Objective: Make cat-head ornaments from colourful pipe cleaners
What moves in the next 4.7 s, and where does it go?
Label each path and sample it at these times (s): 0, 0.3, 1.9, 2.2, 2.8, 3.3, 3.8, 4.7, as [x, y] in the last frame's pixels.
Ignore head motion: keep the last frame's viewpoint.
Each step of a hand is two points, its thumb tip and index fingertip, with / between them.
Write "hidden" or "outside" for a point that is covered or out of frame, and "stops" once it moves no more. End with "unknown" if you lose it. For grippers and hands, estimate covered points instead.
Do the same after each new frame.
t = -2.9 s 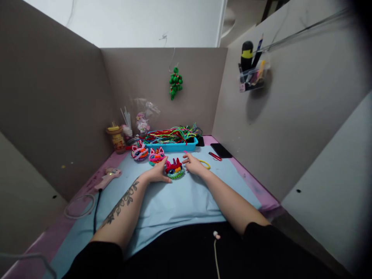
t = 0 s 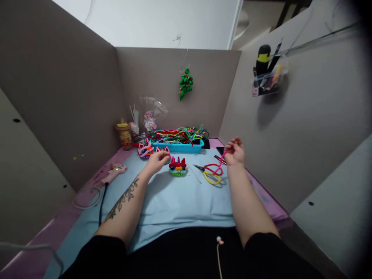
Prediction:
pink pipe cleaner: [223, 157] [227, 158] [215, 165] [209, 160] [214, 166] [215, 168] [186, 147] [175, 155]
red and yellow scissors: [210, 172] [219, 172] [207, 166] [202, 165] [205, 164] [209, 160] [210, 163] [213, 163]
left hand: [170, 158]/[170, 157] [173, 163]/[173, 165] [218, 181]/[218, 171] [213, 164]/[214, 168] [215, 170]/[218, 174] [216, 171]/[219, 175] [180, 145]/[184, 149] [164, 150]/[164, 151]
right hand: [232, 141]/[237, 139] [234, 141]/[237, 139] [213, 169]/[211, 168] [212, 168]/[210, 166] [211, 169]/[209, 168] [211, 166]/[213, 160] [210, 165]/[212, 160] [188, 160]/[183, 156]

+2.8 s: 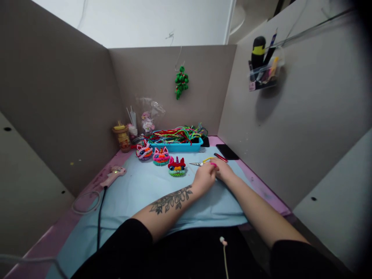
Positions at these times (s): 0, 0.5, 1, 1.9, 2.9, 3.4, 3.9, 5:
pink pipe cleaner: [213, 165] [214, 167] [183, 147] [173, 156] [167, 152] [165, 152] [169, 151] [183, 153]
left hand: [214, 169]/[218, 172] [215, 170]/[218, 174] [177, 145]/[182, 150] [161, 151]/[162, 152] [174, 157]/[173, 150] [173, 155]/[174, 158] [175, 157]/[175, 160] [182, 165]/[181, 171]
right hand: [211, 167]/[209, 166] [211, 165]/[213, 158] [209, 164]/[212, 158] [186, 160]/[181, 156] [187, 159]/[186, 161] [185, 163]/[180, 164] [185, 162]/[185, 164] [185, 163]/[184, 162]

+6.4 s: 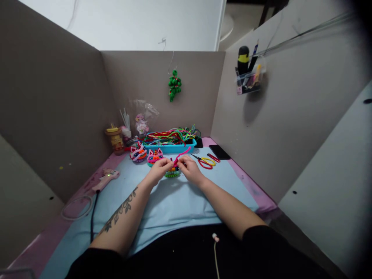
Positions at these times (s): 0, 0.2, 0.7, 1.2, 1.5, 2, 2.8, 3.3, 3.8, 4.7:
pink pipe cleaner: [180, 156] [180, 157] [181, 157] [176, 165] [176, 165] [177, 162] [175, 166] [175, 170] [178, 168] [177, 165]
left hand: [176, 163]/[171, 167] [177, 164]/[175, 168] [177, 165]/[174, 172] [178, 169]/[176, 171] [177, 169]/[177, 170] [175, 166]/[173, 168] [176, 168]/[174, 171] [177, 171]/[174, 174] [178, 171]/[177, 170] [174, 165]/[174, 167]
right hand: [179, 163]/[178, 166] [178, 165]/[177, 167] [177, 166]/[175, 164] [178, 166]/[176, 167] [178, 166]/[177, 167] [179, 165]/[176, 158] [177, 170]/[175, 168] [178, 172]/[176, 170] [180, 167]/[179, 167] [184, 167]/[180, 165]

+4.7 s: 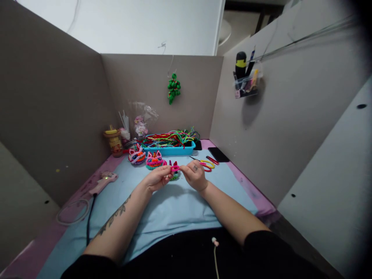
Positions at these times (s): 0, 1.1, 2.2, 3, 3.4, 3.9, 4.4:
right hand: [183, 169]/[179, 168] [179, 166]/[174, 166] [178, 165]/[177, 165] [178, 166]/[175, 164] [179, 165]/[175, 165] [177, 168]/[173, 168] [175, 167]/[174, 170]

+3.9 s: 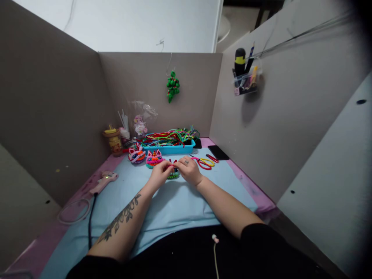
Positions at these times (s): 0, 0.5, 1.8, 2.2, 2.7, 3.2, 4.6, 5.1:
pink pipe cleaner: [174, 164] [173, 165] [174, 164] [175, 164] [174, 164] [175, 165] [162, 149] [168, 149]
red and yellow scissors: [203, 163] [203, 163] [203, 163] [203, 163] [203, 163] [203, 163] [200, 154] [184, 170]
left hand: [174, 167]/[173, 168] [172, 168]/[173, 170] [174, 167]/[173, 169] [174, 168]/[173, 171] [174, 168]/[173, 171] [173, 169]/[173, 171] [160, 157]/[158, 158] [164, 158]/[161, 159]
right hand: [176, 166]/[173, 167] [175, 165]/[174, 169] [176, 164]/[175, 164] [177, 166]/[174, 167] [176, 167]/[173, 167] [176, 167]/[173, 167] [196, 153]/[196, 155] [180, 173]/[181, 170]

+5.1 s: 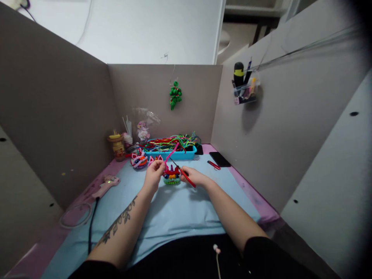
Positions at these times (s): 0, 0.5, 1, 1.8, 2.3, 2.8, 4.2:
pink pipe cleaner: [170, 155] [176, 160] [177, 160] [177, 160] [178, 157] [168, 144] [178, 174]
red and yellow scissors: [185, 176] [185, 176] [185, 176] [186, 177] [186, 173] hidden [204, 173]
left hand: [166, 164]/[164, 164] [172, 167]/[169, 170] [172, 167]/[170, 169] [172, 167]/[171, 169] [172, 162]/[170, 164] [171, 142]/[168, 143] [177, 175]/[174, 172]
right hand: [181, 179]/[183, 176] [176, 179]/[180, 179] [177, 178]/[181, 179] [177, 178]/[179, 180] [174, 175]/[181, 176] unknown

